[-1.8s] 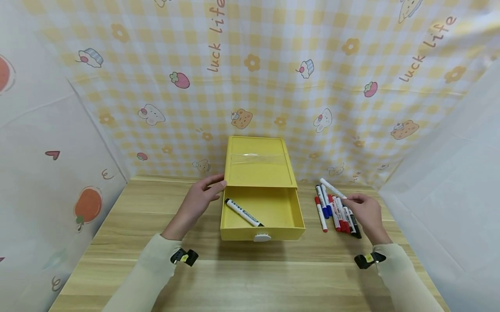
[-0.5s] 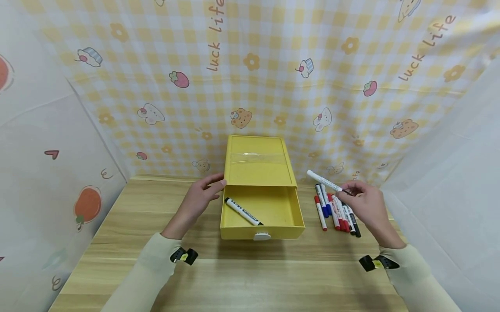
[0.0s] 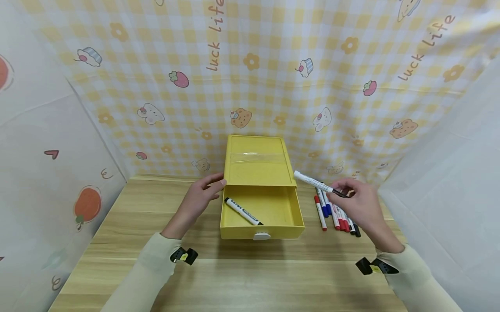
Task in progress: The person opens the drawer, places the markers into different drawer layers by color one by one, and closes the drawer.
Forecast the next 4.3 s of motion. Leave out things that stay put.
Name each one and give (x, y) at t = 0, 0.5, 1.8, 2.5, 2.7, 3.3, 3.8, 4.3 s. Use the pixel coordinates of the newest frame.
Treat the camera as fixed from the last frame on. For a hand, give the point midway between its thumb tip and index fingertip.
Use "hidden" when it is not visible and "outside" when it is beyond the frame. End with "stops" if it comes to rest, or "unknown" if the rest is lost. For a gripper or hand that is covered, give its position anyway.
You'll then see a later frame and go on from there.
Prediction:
slim white marker with black cap: (320, 185) (303, 190) (266, 193) (258, 197) (257, 200) (255, 205) (255, 208) (253, 211)
right hand: (328, 193) (311, 198) (277, 196) (265, 201) (268, 201) (265, 208) stops

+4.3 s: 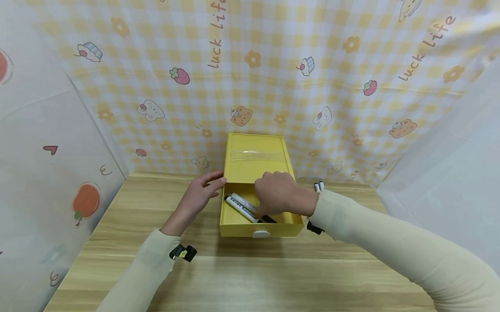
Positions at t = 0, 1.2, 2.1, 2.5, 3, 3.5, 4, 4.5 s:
white marker with black cap and black end: hidden (352, 218) (352, 218) (352, 218) (352, 217) (354, 215) (357, 215) (351, 202)
right hand: (262, 207) (305, 194) (342, 212) (351, 216) (353, 220) (355, 221) (356, 220) (352, 210)

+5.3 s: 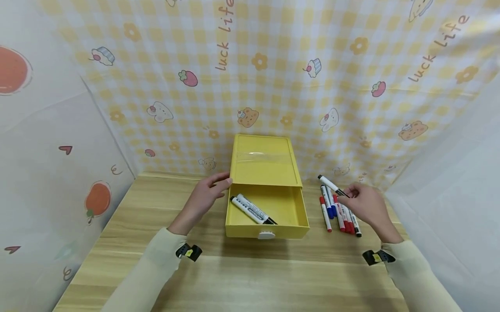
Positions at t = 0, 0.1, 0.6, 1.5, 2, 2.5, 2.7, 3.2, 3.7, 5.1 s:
white marker with black cap and black end: (334, 188) (333, 186) (325, 185) (297, 187) (281, 192) (272, 197) (270, 198) (268, 197) (264, 198) (266, 210)
right hand: (340, 199) (338, 198) (333, 194) (306, 195) (291, 198) (282, 201) (280, 202) (275, 201) (270, 202) (309, 193)

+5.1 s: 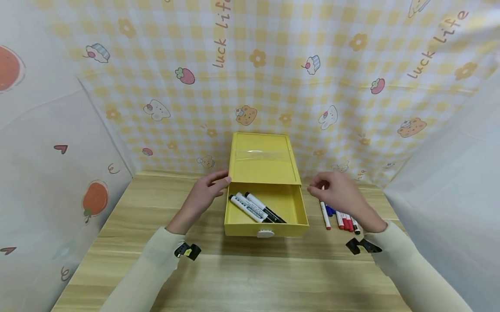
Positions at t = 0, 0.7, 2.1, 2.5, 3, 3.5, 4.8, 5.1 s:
white marker with long black cap: (355, 224) (355, 224) (357, 211) (355, 205) (347, 199) (339, 194) (309, 173) (294, 174)
right hand: (308, 191) (345, 207) (356, 218) (355, 212) (349, 207) (341, 202) (317, 181) (304, 183)

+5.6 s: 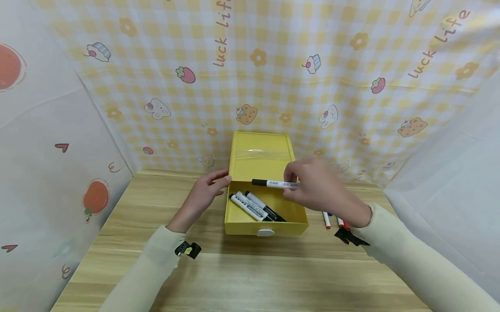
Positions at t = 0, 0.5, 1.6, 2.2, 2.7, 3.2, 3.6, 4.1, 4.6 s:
white marker with long black cap: (276, 184) (272, 192) (267, 200) stops
right hand: (286, 189) (282, 198) (275, 206) (278, 201) (285, 214) (279, 240) (273, 240) (270, 236) (269, 230)

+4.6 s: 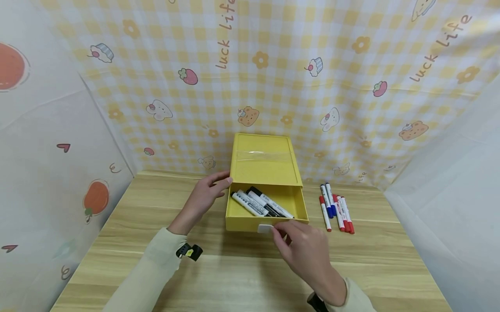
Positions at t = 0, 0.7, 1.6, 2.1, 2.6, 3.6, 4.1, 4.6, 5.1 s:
yellow drawer with white handle: (267, 208) (266, 201) (266, 195) stops
yellow drawer with loop pull: hidden hidden (262, 208) (262, 208) (262, 208) (262, 208) (262, 211) (262, 217) (262, 223)
left hand: (228, 175) (228, 176) (228, 176) (228, 175) (228, 175) (229, 188) (229, 189) unknown
right hand: (270, 232) (270, 216) (268, 200) (267, 196) (268, 200) (262, 216) (261, 223) (262, 240) (261, 254)

